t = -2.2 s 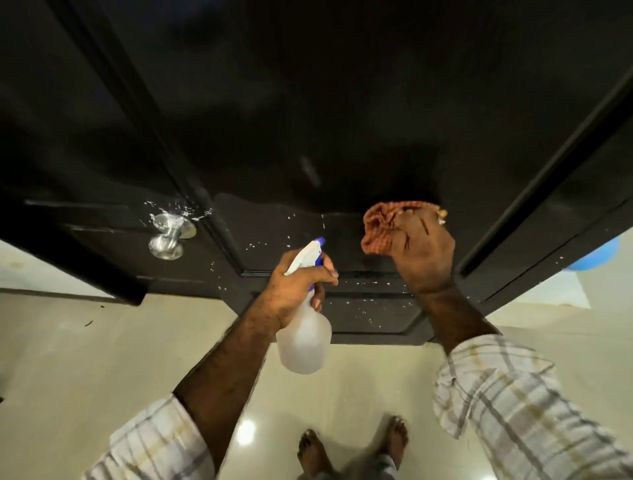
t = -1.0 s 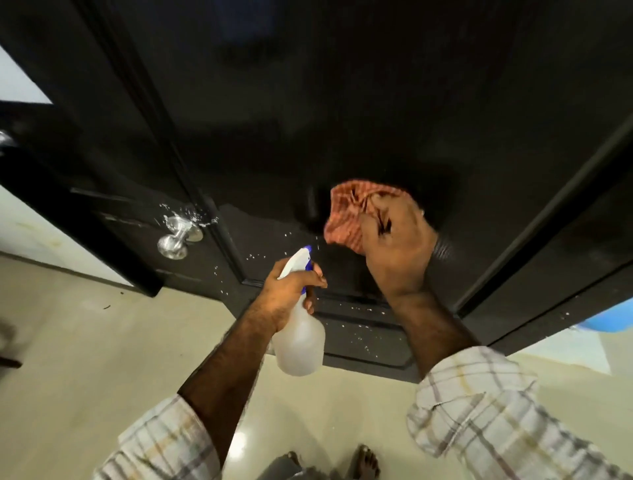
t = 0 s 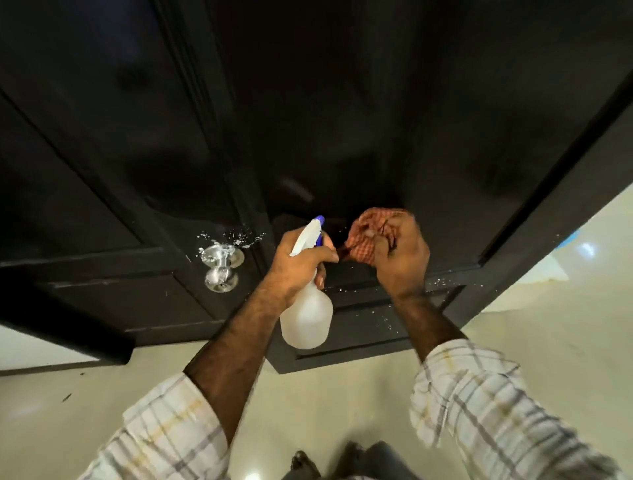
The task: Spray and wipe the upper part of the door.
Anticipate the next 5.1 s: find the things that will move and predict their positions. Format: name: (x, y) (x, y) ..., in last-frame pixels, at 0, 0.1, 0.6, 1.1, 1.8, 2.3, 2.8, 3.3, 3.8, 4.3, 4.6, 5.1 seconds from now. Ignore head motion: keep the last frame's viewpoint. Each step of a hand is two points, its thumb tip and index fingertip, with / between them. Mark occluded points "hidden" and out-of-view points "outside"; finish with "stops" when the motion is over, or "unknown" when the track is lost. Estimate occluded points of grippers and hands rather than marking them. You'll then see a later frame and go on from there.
white spray bottle with blue nozzle: (307, 296) (305, 311) (302, 291) (287, 319) (276, 335) (266, 338) (242, 340) (190, 343) (129, 356) (124, 357) (123, 376) (304, 347)
red-orange checked cloth: (374, 234) (366, 269) (359, 200) (328, 222) (305, 240) (286, 235) (255, 244) (253, 227) (225, 193) (126, 201) (86, 182) (375, 282)
glossy dark panelled door with silver knob: (371, 158) (371, 158) (371, 158) (368, 170) (366, 163) (362, 159) (354, 156) (352, 164) (369, 145) (370, 155) (364, 150) (365, 184)
left hand: (334, 258)/(332, 253) (332, 273)/(328, 271) (325, 249)/(319, 242) (307, 276)/(298, 269) (288, 286)/(283, 286) (271, 284)/(266, 279) (248, 283)/(227, 271) (204, 288)/(185, 271) (144, 298)/(140, 293) (143, 297)/(123, 289) (132, 318)/(127, 301) (322, 304)/(317, 295)
right hand: (382, 235)/(389, 225) (372, 267)/(379, 259) (375, 201)/(373, 198) (341, 221)/(337, 220) (311, 249)/(305, 234) (304, 248)/(289, 235) (276, 256)/(261, 232) (263, 240)/(255, 219) (228, 210)/(220, 201) (139, 232)/(138, 233) (104, 224)/(97, 223) (386, 278)/(384, 262)

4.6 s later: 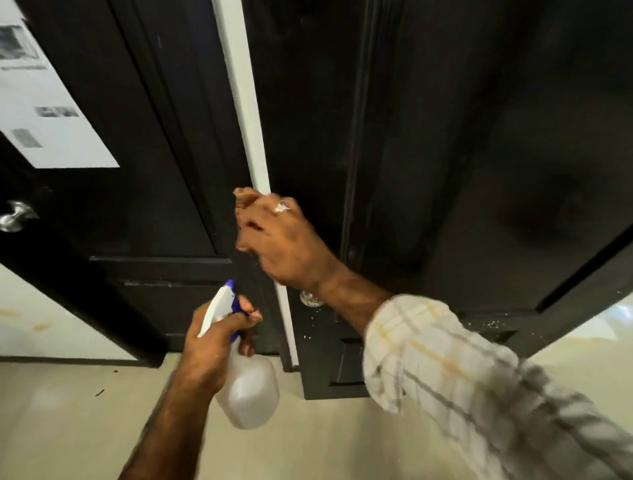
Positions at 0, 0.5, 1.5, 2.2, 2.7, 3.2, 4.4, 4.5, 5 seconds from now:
white spray bottle with blue nozzle: (242, 368) (398, 365) hidden hidden (418, 391) (421, 391) (471, 327) (472, 329) (438, 335)
red-orange checked cloth: (247, 203) (448, 315) hidden hidden (467, 358) (468, 359) (589, 302) (579, 311) (542, 315)
glossy dark panelled door with silver knob: (435, 193) (421, 222) stops
left hand: (258, 318)/(242, 303) (416, 327)/(408, 319) unknown
right hand: (254, 237)/(248, 236) (460, 313)/(456, 297) unknown

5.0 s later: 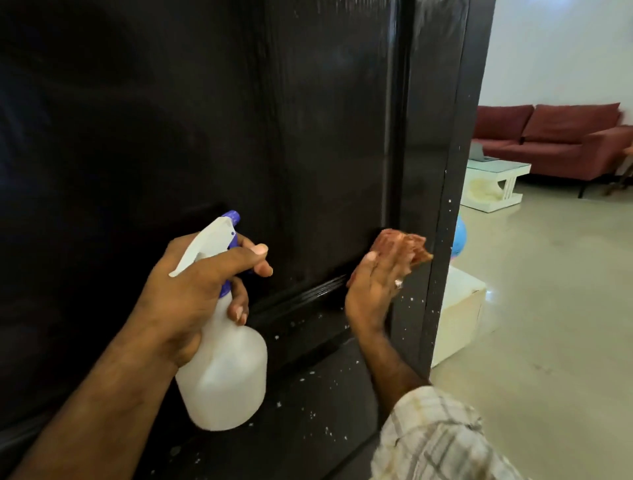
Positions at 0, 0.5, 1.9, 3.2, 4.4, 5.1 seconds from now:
white spray bottle with blue nozzle: (222, 338) (171, 367) outside outside hidden outside
red-orange checked cloth: (396, 251) (329, 276) (184, 318) outside outside outside
glossy dark panelled door with silver knob: (237, 203) (237, 203) (90, 260) outside outside outside
left hand: (260, 247)/(258, 257) (212, 273)/(213, 284) outside outside outside outside
right hand: (373, 253)/(400, 241) (301, 285)/(342, 261) (176, 378)/(185, 356) outside outside outside

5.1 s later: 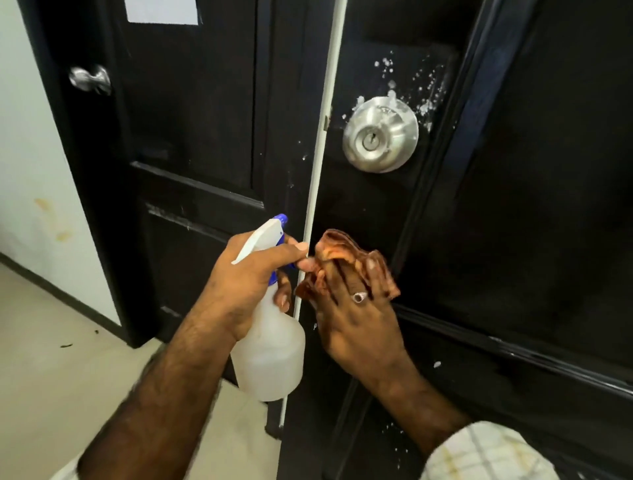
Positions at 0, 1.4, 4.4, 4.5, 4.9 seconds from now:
white spray bottle with blue nozzle: (267, 322) (318, 363) outside outside outside
red-orange checked cloth: (346, 263) (400, 324) hidden outside outside
left hand: (304, 241)/(301, 235) (334, 299)/(345, 305) outside outside outside
right hand: (319, 303)/(312, 262) (378, 350)/(382, 317) unknown

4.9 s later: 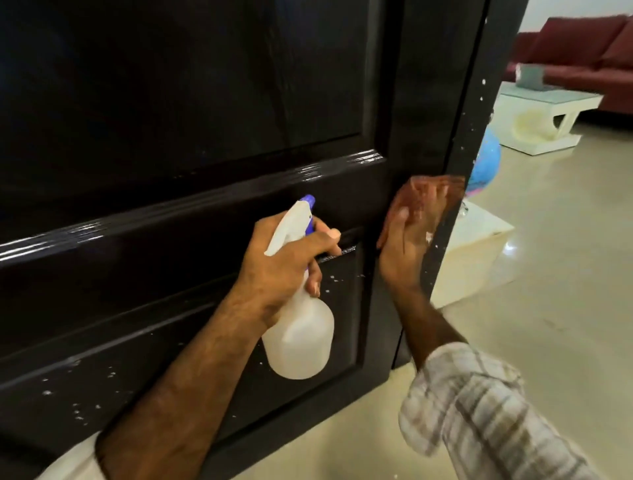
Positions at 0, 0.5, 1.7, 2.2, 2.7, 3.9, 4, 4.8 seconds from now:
white spray bottle with blue nozzle: (298, 302) (283, 325) (232, 393) (186, 471) (131, 477) outside outside outside
red-orange checked cloth: (423, 201) (415, 170) (362, 180) (350, 286) (301, 318) (259, 304) (318, 268) (152, 344)
glossy dark panelled door with silver knob: (218, 139) (218, 139) (218, 139) (218, 139) (218, 139) (218, 139) (218, 139) (167, 181)
left hand: (329, 230)/(325, 239) (315, 252)/(312, 259) (273, 318)/(268, 318) (224, 390)/(215, 390) (177, 384)/(164, 404) (88, 408)/(91, 412) (82, 421)/(88, 420) outside
right hand: (405, 210)/(436, 192) (395, 187)/(423, 164) (333, 188)/(374, 162) (340, 269)/(355, 281) (257, 324)/(306, 307) (250, 327)/(240, 299) (288, 290)/(314, 260) (115, 412)/(110, 362)

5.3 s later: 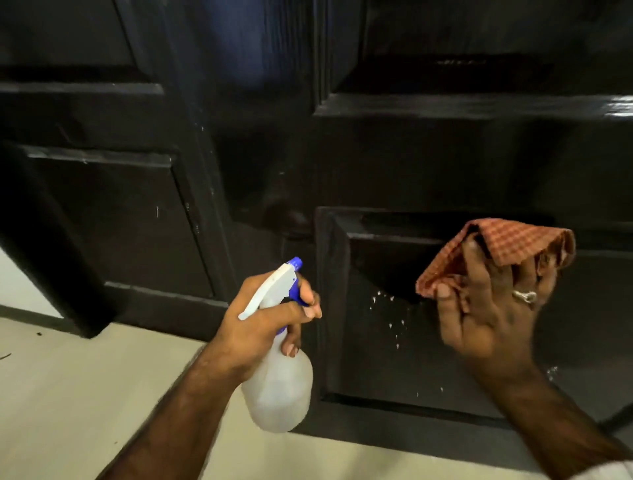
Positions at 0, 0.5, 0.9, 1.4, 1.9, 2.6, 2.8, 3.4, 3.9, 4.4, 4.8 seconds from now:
white spray bottle with blue nozzle: (276, 359) (203, 384) (191, 382) (192, 393) (198, 396) (229, 434) (235, 434) (266, 463) (264, 470) (272, 472) (307, 478)
red-orange checked cloth: (497, 255) (375, 275) (271, 265) (258, 192) (354, 204) (285, 327) (280, 300) (306, 413) (297, 430) (295, 425) (336, 408)
glossy dark panelled door with silver knob: (465, 148) (468, 120) (423, 128) (378, 184) (378, 184) (378, 184) (378, 184) (338, 305) (340, 325) (345, 337) (357, 343)
left hand: (314, 313)/(313, 305) (234, 321)/(235, 317) (223, 320)/(221, 311) (216, 337)/(219, 332) (227, 342)/(229, 336) (248, 385)/(247, 379) (248, 398)/(243, 390) (277, 436)/(274, 430) (279, 450)/(275, 443) (280, 459)/(280, 450) (316, 464)/(317, 456)
right hand: (449, 280)/(476, 237) (375, 307)/(363, 274) (270, 305)/(254, 271) (235, 243)/(233, 190) (325, 250)/(340, 194) (291, 351)/(276, 324) (266, 334)/(267, 297) (323, 430)/(303, 412) (313, 448)/(299, 432) (317, 447)/(295, 428) (356, 430)/(335, 408)

